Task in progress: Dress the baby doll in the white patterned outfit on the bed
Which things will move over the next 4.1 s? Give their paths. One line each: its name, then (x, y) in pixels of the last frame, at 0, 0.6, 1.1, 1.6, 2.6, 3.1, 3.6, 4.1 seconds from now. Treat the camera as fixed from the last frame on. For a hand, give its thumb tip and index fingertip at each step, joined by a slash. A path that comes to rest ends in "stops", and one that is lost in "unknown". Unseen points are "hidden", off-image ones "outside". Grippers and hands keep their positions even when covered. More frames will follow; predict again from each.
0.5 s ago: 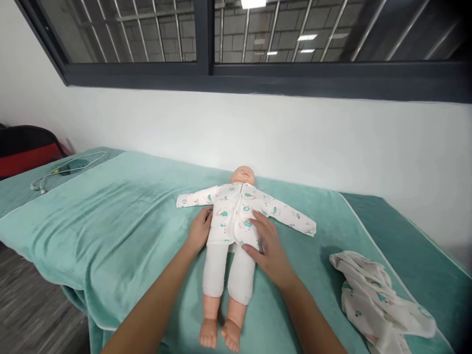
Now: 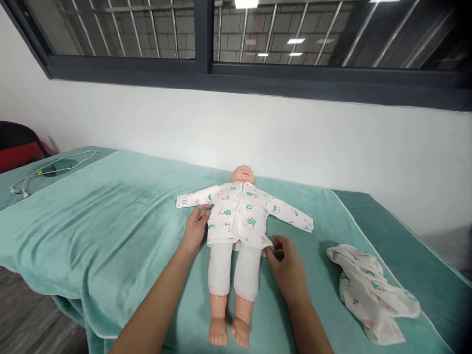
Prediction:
baby doll: (236, 240) (236, 240) (236, 240) (234, 237) (246, 226) stops
white patterned baby shirt: (239, 212) (239, 213) (239, 213) (239, 212) (248, 205) stops
left hand: (212, 210)/(211, 207) (207, 210)/(207, 210) (211, 212)/(212, 213) (215, 210)/(215, 205) (228, 211)/(226, 196) (202, 205)/(197, 198) (192, 198)/(189, 188) (189, 195)/(188, 187)
right hand: (268, 245)/(271, 240) (269, 250)/(268, 240) (272, 256)/(263, 251) (265, 220)/(263, 222) (273, 216)/(267, 205) (307, 224)/(303, 217) (319, 216)/(319, 209) (319, 215)/(320, 209)

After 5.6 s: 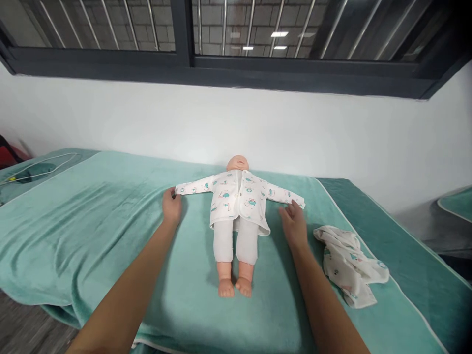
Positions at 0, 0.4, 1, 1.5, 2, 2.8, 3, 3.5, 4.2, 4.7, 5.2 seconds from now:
white patterned baby shirt: (239, 196) (240, 195) (234, 222) stops
white patterned baby pants: (350, 263) (350, 263) (350, 263) (299, 250) (206, 310) (163, 290) (159, 288) (169, 279) (189, 249) (203, 304) (176, 323)
left hand: (180, 193)/(177, 188) (180, 194)/(178, 189) (179, 204)/(178, 196) (188, 238)/(191, 231) (204, 260)/(208, 230) (174, 198)/(160, 224) (154, 191)/(177, 191) (188, 192)/(177, 183) (187, 172)/(186, 168) (214, 280)/(214, 219) (238, 190)/(214, 188)
right hand: (279, 209)/(289, 199) (261, 229)/(256, 224) (299, 251)/(305, 237) (317, 252)/(311, 242) unknown

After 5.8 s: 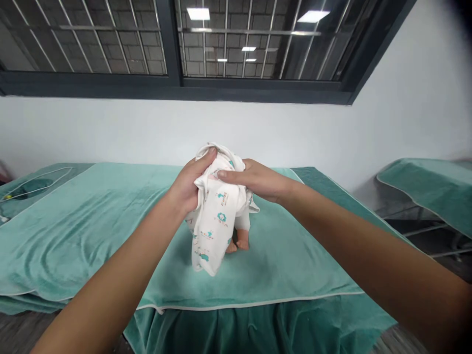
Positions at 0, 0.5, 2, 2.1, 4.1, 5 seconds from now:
white patterned baby pants: (217, 206) (225, 201) (220, 206) (220, 209) (231, 258) (234, 225)
left hand: (223, 146)/(232, 158) (227, 177)/(233, 169) (224, 167)/(237, 167) (225, 164)/(238, 170) (250, 240)/(247, 243) (243, 215)/(250, 207)
right hand: (219, 175)/(217, 180) (239, 152)/(225, 157) (236, 191)/(228, 188) (235, 192)/(225, 188) (248, 239)/(243, 237) (259, 214)/(258, 216)

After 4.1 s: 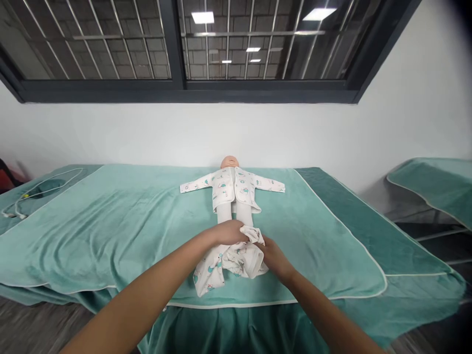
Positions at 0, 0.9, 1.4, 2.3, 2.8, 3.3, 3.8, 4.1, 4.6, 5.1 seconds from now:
white patterned baby pants: (231, 258) (235, 225) (237, 220) (236, 212) (237, 219) (235, 215) (234, 216) (232, 218) (233, 223) (231, 238)
left hand: (250, 240)/(248, 243) (244, 215)/(251, 208) (243, 206)/(241, 202) (234, 192)/(230, 198) (241, 212)/(238, 211) (233, 198)/(232, 202) (232, 198)/(231, 199) (225, 197)/(228, 201) (237, 210)/(235, 216) (223, 242)/(223, 243)
right hand: (248, 239)/(244, 237) (260, 214)/(259, 216) (254, 210)/(254, 207) (239, 201)/(235, 199) (236, 199)/(234, 199) (236, 205)/(229, 200) (232, 203)/(227, 198) (231, 207)/(228, 204) (231, 212)/(229, 211) (230, 219)/(228, 218)

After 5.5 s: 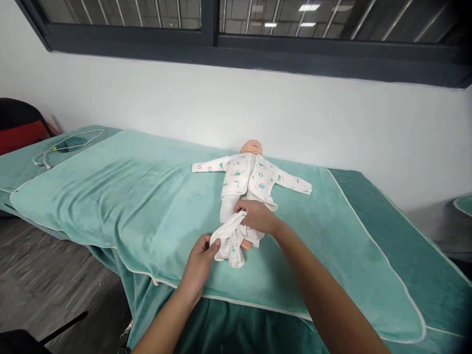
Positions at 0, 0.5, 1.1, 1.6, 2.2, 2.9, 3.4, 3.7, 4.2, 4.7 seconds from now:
white patterned baby pants: (235, 237) (233, 232) (232, 224) (233, 221) (233, 219) stops
left hand: (222, 236)/(220, 242) (216, 218)/(216, 223) (218, 183)/(217, 198) (221, 179)/(218, 193) (221, 218)/(217, 230) (217, 198)/(219, 206) (217, 200)/(217, 208) (217, 196)/(216, 202) (217, 196)/(216, 205) (212, 193)/(215, 194)
right hand: (241, 216)/(237, 216) (236, 221)/(238, 218) (234, 220)/(230, 213) (236, 210)/(235, 210) (238, 204)/(236, 200) (234, 211)/(228, 205) (241, 205)/(238, 201) (241, 203)/(240, 200) (241, 201)/(242, 199) (254, 201)/(255, 198)

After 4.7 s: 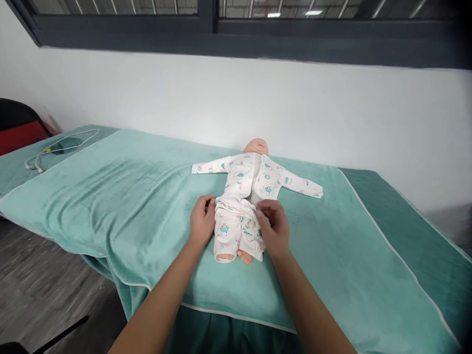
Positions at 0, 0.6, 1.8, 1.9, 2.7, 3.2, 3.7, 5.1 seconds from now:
white patterned baby pants: (237, 227) (240, 230) (240, 230) (240, 230) (241, 230) (240, 234) (239, 233) (245, 236)
left hand: (212, 200)/(216, 200) (239, 198)/(237, 193) (198, 181)/(198, 184) (194, 183)/(194, 185) (224, 201)/(224, 203) (226, 219)/(222, 217) (219, 210)/(217, 212) (224, 216)/(216, 220)
right hand: (259, 210)/(261, 206) (263, 204)/(266, 208) (281, 189)/(283, 204) (311, 194)/(307, 208) (266, 218)/(269, 224) (262, 230)/(266, 226) (265, 230)/(269, 229) (272, 213)/(270, 221)

